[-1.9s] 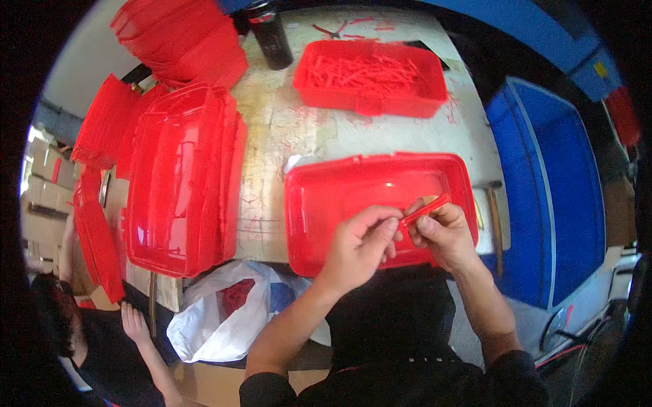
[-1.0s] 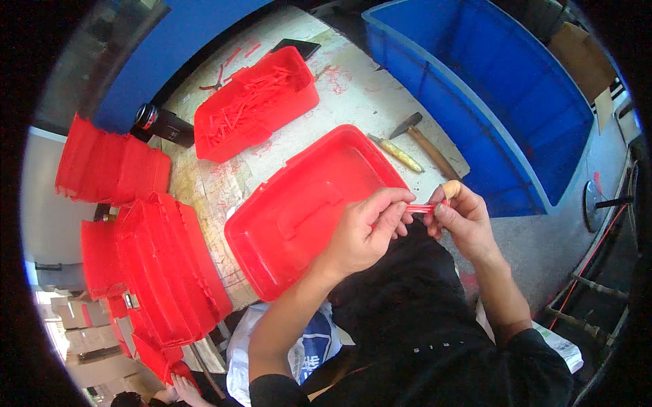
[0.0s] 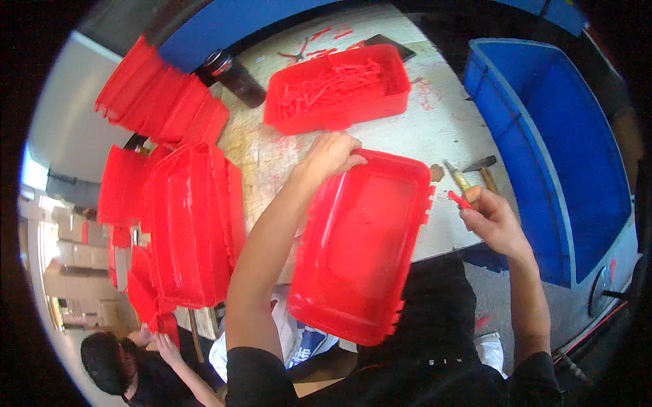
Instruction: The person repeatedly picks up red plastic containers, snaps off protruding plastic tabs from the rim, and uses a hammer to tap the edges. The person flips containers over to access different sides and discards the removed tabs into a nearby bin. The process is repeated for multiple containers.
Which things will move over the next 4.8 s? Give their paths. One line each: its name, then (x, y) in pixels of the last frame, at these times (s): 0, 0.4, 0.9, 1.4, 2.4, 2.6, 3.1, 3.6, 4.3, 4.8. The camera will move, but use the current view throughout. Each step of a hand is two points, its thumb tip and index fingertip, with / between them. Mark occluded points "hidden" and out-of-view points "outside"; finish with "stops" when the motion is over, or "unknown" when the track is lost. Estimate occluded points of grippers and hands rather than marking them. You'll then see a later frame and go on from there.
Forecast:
red plastic toolbox lid: (359, 244) (379, 261) (388, 274) (395, 276) (403, 276) (405, 275) (405, 272) (404, 272) (408, 269) (407, 266)
small red plastic strip: (459, 200) (380, 173) (377, 183) (379, 186) (383, 186) hidden hidden hidden hidden hidden
left hand: (363, 162)/(351, 154) (363, 181)/(354, 171) (373, 196)/(362, 185) (371, 195)/(368, 189) (371, 197)/(364, 191) (370, 196)/(364, 191) (369, 193)/(364, 188) (369, 192)/(362, 187) (364, 189)/(359, 185) (367, 186)/(361, 183)
right hand: (462, 211)/(463, 214) (389, 189)/(400, 182) (381, 193)/(396, 191) (382, 195)/(397, 197) (390, 195)/(399, 196) (393, 193)/(397, 193) (394, 196)/(398, 194) (395, 196)/(398, 195) (382, 192)/(387, 194) (388, 188)/(395, 189)

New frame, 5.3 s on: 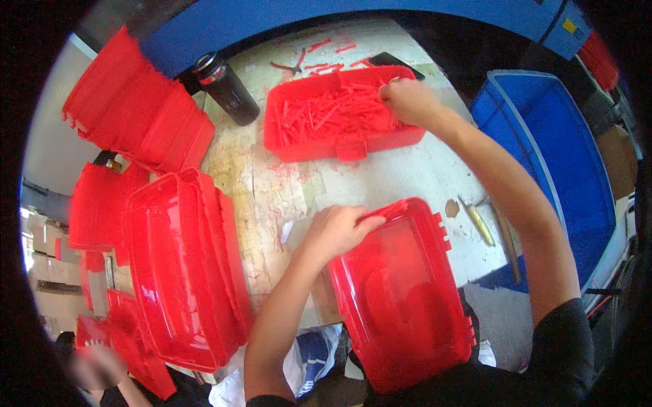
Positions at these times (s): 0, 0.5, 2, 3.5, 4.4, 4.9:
red plastic toolbox lid: (400, 295) (381, 282) (360, 294) (399, 303) stops
small red plastic strip: hidden (400, 62) (443, 224) (389, 215) (383, 213) hidden
left hand: (379, 222)/(364, 221) (297, 258)/(286, 267) (376, 211)/(367, 199) (382, 228)/(366, 221) (375, 224)/(365, 220) (374, 223)/(367, 219)
right hand: (389, 100)/(391, 101) (401, 81)/(399, 89) (443, 231)/(442, 226) (404, 223)/(411, 219) (403, 219)/(404, 218) (398, 219)/(404, 222)

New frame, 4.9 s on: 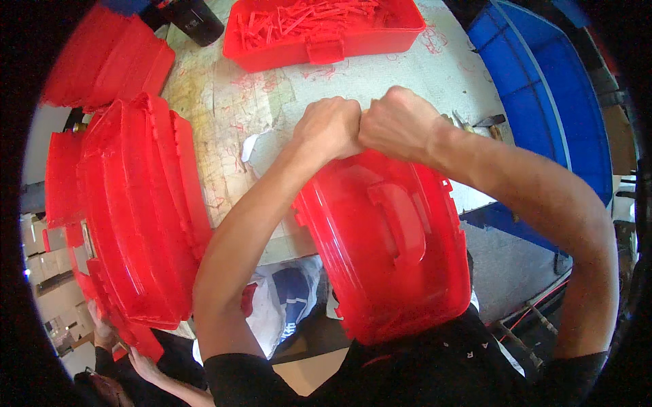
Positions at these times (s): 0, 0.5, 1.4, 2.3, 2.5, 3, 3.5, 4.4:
red plastic toolbox lid: (387, 234) (383, 224) (383, 226) (381, 227) (384, 229) (383, 229) (349, 232) (363, 165)
yellow-handled trimming knife: (461, 122) (461, 122) (461, 122) (461, 122) (461, 122) (461, 122) (461, 122) (488, 206)
left hand: (353, 134)/(345, 131) (350, 132)/(340, 126) (352, 136)/(334, 131) (340, 132)/(335, 128) (343, 129)/(336, 128) (343, 128)/(335, 123) (315, 132)/(315, 134) (273, 232)/(275, 218)
right hand: (382, 130)/(390, 134) (382, 129)/(386, 131) (381, 132)/(388, 130) (375, 130)/(380, 129) (373, 128)/(379, 130) (372, 125)/(375, 122) (405, 121)/(406, 114) (482, 210)/(474, 206)

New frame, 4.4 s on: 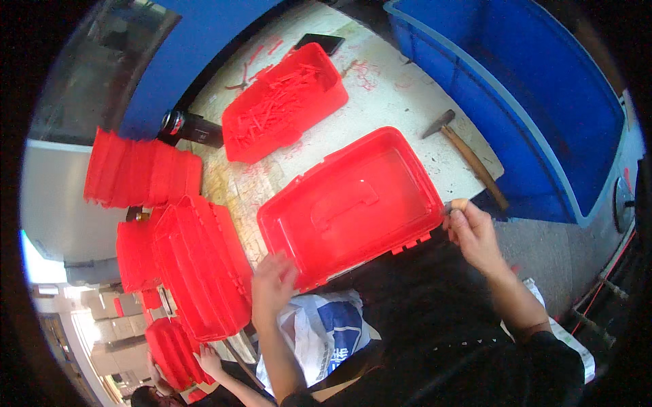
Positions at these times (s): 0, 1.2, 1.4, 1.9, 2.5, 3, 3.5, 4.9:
red plastic toolbox lid: (348, 207) (362, 214) (360, 213) (357, 213) (360, 223) (359, 221) (358, 218) (338, 251)
yellow-handled trimming knife: (448, 208) (417, 169) (428, 184) (427, 164) (424, 141) (449, 170) (467, 206) (329, 146)
left hand: (290, 271)/(290, 261) (365, 158)/(345, 155) (365, 156)/(345, 157) (366, 154)/(347, 151) (366, 151)/(354, 143) (364, 149)/(353, 143) (366, 153)/(352, 149) (288, 220)/(286, 208)
right hand: (451, 212)/(442, 211) (417, 164)/(424, 180) (430, 181)/(436, 196) (460, 215)/(456, 210) (427, 142)/(439, 145) (452, 172)/(463, 176) (473, 216)/(478, 218) (329, 155)/(331, 144)

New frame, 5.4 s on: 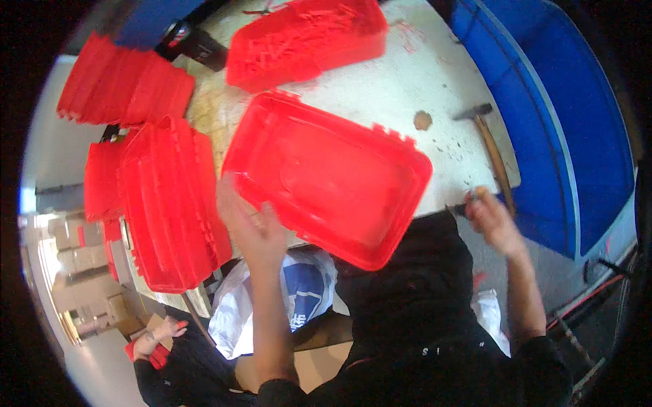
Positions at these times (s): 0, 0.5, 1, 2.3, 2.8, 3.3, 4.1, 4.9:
red plastic toolbox lid: (326, 178) (338, 174) (338, 177) (347, 175) stops
yellow-handled trimming knife: (473, 195) (436, 162) (433, 150) (450, 138) (455, 158) (454, 152) (453, 144) (448, 201)
left hand: (274, 197)/(246, 168) (364, 123)/(344, 117) (365, 122)/(340, 118) (364, 121)/(350, 113) (366, 115)/(352, 107) stops
right hand: (466, 202)/(462, 194) (440, 167)/(429, 181) (437, 153)/(427, 169) (454, 139)/(462, 146) (459, 161)/(466, 169) (455, 231)/(460, 239) (461, 148)/(463, 153) (456, 208)/(458, 214)

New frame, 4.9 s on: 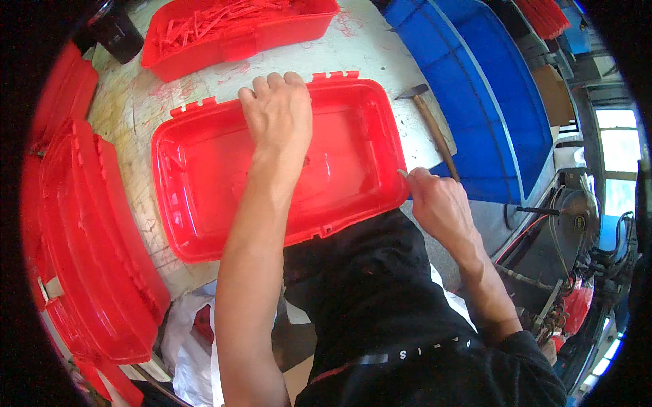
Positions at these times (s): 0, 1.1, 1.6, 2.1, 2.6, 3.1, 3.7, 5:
red plastic toolbox lid: (280, 168) (278, 165) (267, 160) (250, 166) (287, 154) (294, 155) (294, 155) (288, 199)
yellow-handled trimming knife: (404, 175) (410, 187) (390, 183) (400, 185) (415, 108) hidden hidden (358, 121)
red plastic handle: hidden hidden hidden hidden hidden hidden (191, 370) (294, 178)
left hand: (302, 99)/(286, 89) (300, 100)/(282, 90) (292, 102)/(275, 92) (261, 113)/(245, 101) (342, 223)/(349, 191) (219, 314)/(217, 313) (213, 384)/(211, 373) (233, 128)/(229, 122)
right hand: (416, 180)/(416, 186) (424, 192)/(424, 196) (392, 196)/(404, 205) (405, 192)/(404, 171) (423, 131)/(418, 117) (428, 113)/(425, 95) (313, 301)/(287, 293) (310, 183)/(300, 165)

